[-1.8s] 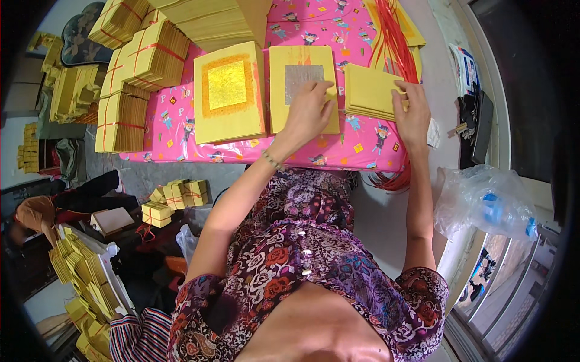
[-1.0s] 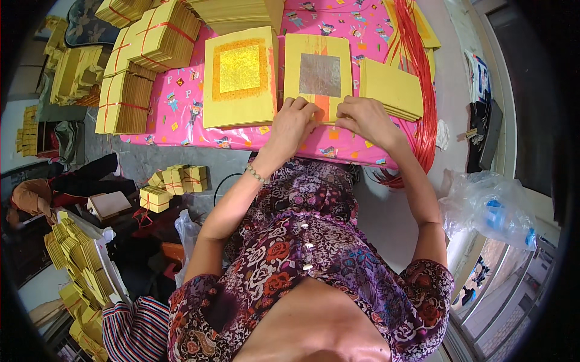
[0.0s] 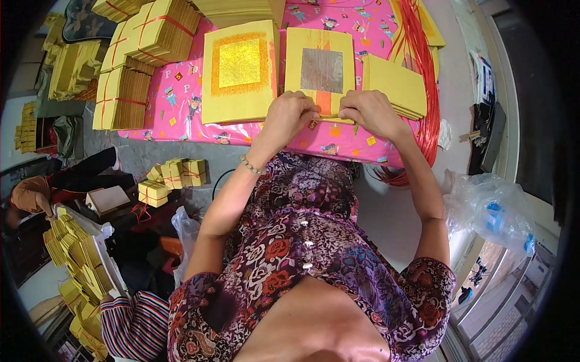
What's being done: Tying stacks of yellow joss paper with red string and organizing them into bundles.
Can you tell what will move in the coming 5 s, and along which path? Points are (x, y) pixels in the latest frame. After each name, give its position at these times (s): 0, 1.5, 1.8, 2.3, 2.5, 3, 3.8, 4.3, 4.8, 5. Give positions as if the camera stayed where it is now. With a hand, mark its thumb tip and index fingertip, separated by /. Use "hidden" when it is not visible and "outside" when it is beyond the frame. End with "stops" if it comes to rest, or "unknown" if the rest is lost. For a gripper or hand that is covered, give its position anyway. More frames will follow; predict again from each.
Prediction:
yellow joss paper sheets with silver foil: (320, 73) (321, 51) stops
left hand: (315, 117)/(316, 110) (335, 91)/(333, 56) (336, 90)/(334, 56) (339, 93)/(333, 57) (343, 96)/(333, 59) (346, 105)/(335, 64) (345, 109)/(334, 65) (346, 110)/(335, 65) (346, 108)/(331, 63) (338, 106)/(318, 64)
right hand: (343, 113)/(349, 110) (330, 34)/(332, 31) (321, 33)/(321, 30) (321, 37)/(318, 30) (321, 38)/(317, 32) (321, 38)/(318, 31) (350, 91)/(344, 74) (342, 74)/(349, 72) stops

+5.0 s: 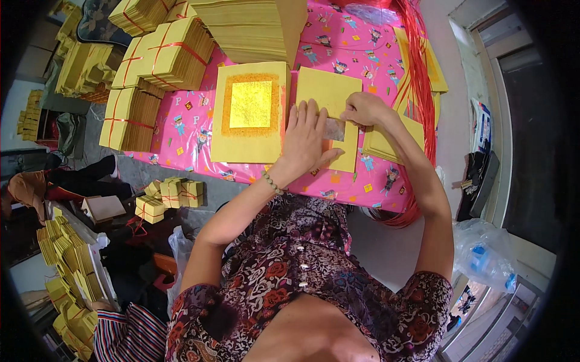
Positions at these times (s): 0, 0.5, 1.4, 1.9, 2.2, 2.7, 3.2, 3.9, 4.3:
yellow joss paper sheets with silver foil: (329, 93) (328, 93) (327, 93) (327, 93) (330, 84) (356, 70) (399, 123) (396, 132) (394, 131)
left hand: (340, 150)/(324, 108) (336, 146)/(320, 108) (335, 144)/(314, 107) (321, 129)/(308, 108) (314, 82)/(294, 63) (328, 74)/(315, 54) (376, 124)/(373, 113) (371, 132)/(367, 118) (373, 134)/(365, 119)
right hand: (342, 116)/(355, 118) (329, 116)/(351, 107) (341, 119)/(352, 111) (336, 116)/(343, 99) (345, 101)/(348, 96) (373, 89)/(384, 76) (414, 136)/(424, 127) (409, 142)/(421, 134) (401, 139)/(412, 127)

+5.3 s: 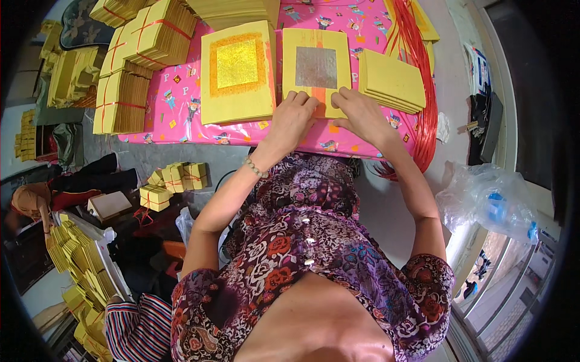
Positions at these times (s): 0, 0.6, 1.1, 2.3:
yellow joss paper sheets with silver foil: (316, 71) (316, 71) (316, 73) (315, 46)
left hand: (313, 119)/(317, 104) (313, 115)/(314, 109) (313, 116)/(313, 111) (325, 95)/(329, 65)
right hand: (336, 120)/(339, 106) (339, 112)/(345, 108) (339, 111)/(345, 108) (336, 42)/(341, 42)

